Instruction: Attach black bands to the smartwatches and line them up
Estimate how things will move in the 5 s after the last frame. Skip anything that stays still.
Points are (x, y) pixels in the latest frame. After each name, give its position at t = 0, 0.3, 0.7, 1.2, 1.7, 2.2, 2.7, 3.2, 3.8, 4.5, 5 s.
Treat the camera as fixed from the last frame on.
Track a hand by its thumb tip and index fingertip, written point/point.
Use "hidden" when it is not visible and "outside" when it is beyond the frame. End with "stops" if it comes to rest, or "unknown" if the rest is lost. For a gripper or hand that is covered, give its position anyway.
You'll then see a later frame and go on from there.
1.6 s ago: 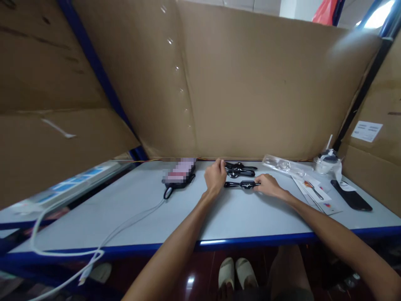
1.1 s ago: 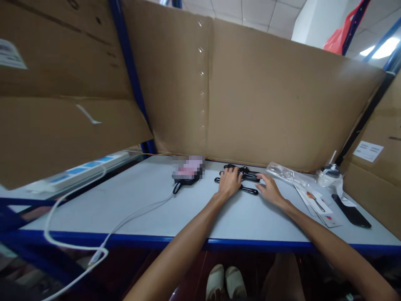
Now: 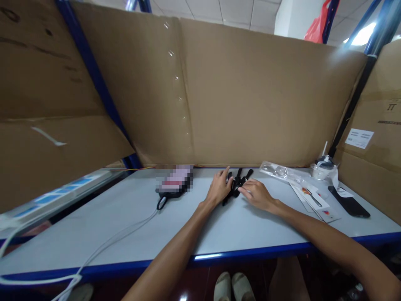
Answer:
black smartwatch with band: (234, 183) (231, 181) (232, 180) (226, 179) stops
black smartwatch with band: (222, 178) (221, 180) (224, 177) (211, 186) stops
left hand: (231, 177)/(230, 168) (239, 190)/(235, 177) (234, 187)/(231, 174) (221, 181)/(228, 180) (246, 186)/(243, 198) (247, 183)/(244, 192) (245, 191)/(242, 190) (242, 193)/(239, 193) (242, 190)/(239, 189) (244, 187)/(240, 193) (243, 189)/(238, 195)
right hand: (238, 189)/(237, 192) (240, 192)/(239, 182) (246, 186)/(243, 186) (256, 181)/(249, 182) (239, 187)/(250, 192) (252, 170)/(255, 185) (261, 176)/(258, 175) (255, 177)/(256, 182) (247, 189)/(249, 191) stops

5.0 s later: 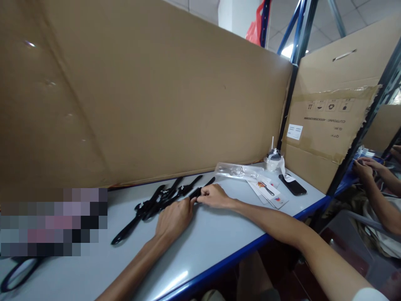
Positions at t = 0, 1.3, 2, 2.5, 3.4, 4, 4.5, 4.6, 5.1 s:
black smartwatch with band: (197, 194) (192, 193) (193, 192) (193, 191) (192, 192) (191, 192) (193, 193) (193, 195) (190, 189)
left hand: (194, 200)/(189, 209) (191, 198)/(188, 205) (189, 197)/(187, 205) (189, 197)/(188, 204) (189, 198)/(188, 204) (189, 197)/(187, 204) (189, 198)/(188, 204) (190, 198)/(188, 206) (186, 193)/(187, 201)
right hand: (198, 200)/(204, 201) (195, 196)/(195, 197) (200, 195)/(196, 196) (204, 193)/(195, 195) (205, 194)/(194, 200) (205, 192)/(195, 195) (197, 196)/(198, 195) (199, 196)/(197, 197) (201, 200)/(197, 202)

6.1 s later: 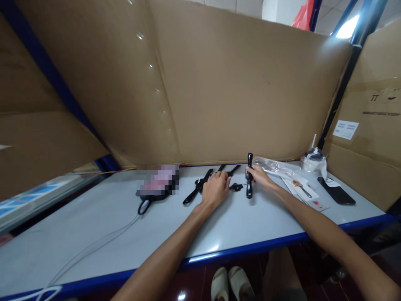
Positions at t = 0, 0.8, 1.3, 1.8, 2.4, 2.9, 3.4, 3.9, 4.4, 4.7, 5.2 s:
black smartwatch with band: (249, 176) (255, 182) stops
black smartwatch with band: (229, 174) (226, 178) (234, 174) (239, 178) (235, 179) stops
left hand: (230, 178)/(228, 181) (218, 187)/(217, 183) (226, 183)/(228, 182) (235, 182)/(232, 185) (234, 181)/(234, 187) stops
right hand: (245, 168)/(247, 175) (254, 176)/(256, 178) (242, 172)/(244, 178) (238, 178)/(240, 183) (241, 179)/(233, 178) (242, 180)/(232, 175) (243, 179)/(234, 175) (242, 180)/(233, 176) (243, 181)/(234, 179) (243, 182)/(234, 182) (243, 182)/(233, 182)

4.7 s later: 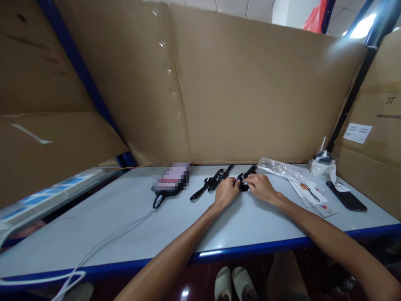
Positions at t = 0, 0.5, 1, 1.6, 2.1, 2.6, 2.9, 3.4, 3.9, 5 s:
black smartwatch with band: (242, 178) (242, 178) (243, 178) (244, 183) (244, 183) (248, 168) (265, 166) (264, 176) (267, 181) hidden
black smartwatch with band: (221, 176) (221, 176) (221, 176) (221, 176) (221, 176) (225, 171) (223, 174) (222, 174) (226, 178) (245, 177)
left hand: (239, 181)/(238, 187) (238, 181)/(238, 187) (239, 181)/(238, 187) (239, 184)/(237, 189) (240, 184)/(236, 185) (230, 172)/(228, 170) (222, 179)/(221, 179) (216, 183)/(218, 182) (219, 186)/(220, 181) (243, 180)/(243, 183)
right hand: (250, 182)/(241, 182) (250, 182)/(241, 182) (250, 182)/(240, 182) (254, 178)/(248, 178) (251, 180)/(249, 180) (258, 171)/(257, 171) (270, 169)/(270, 172) (269, 179)/(270, 181) (268, 181)/(269, 181) (244, 170)/(246, 182)

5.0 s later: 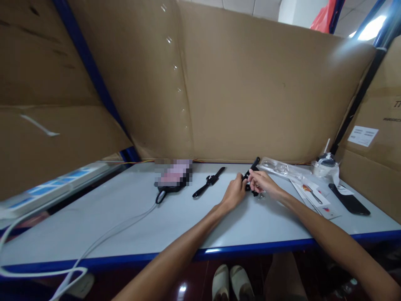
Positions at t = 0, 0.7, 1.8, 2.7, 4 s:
right hand: (247, 170)/(249, 181) (247, 176)/(247, 180) (251, 180)/(244, 178) stops

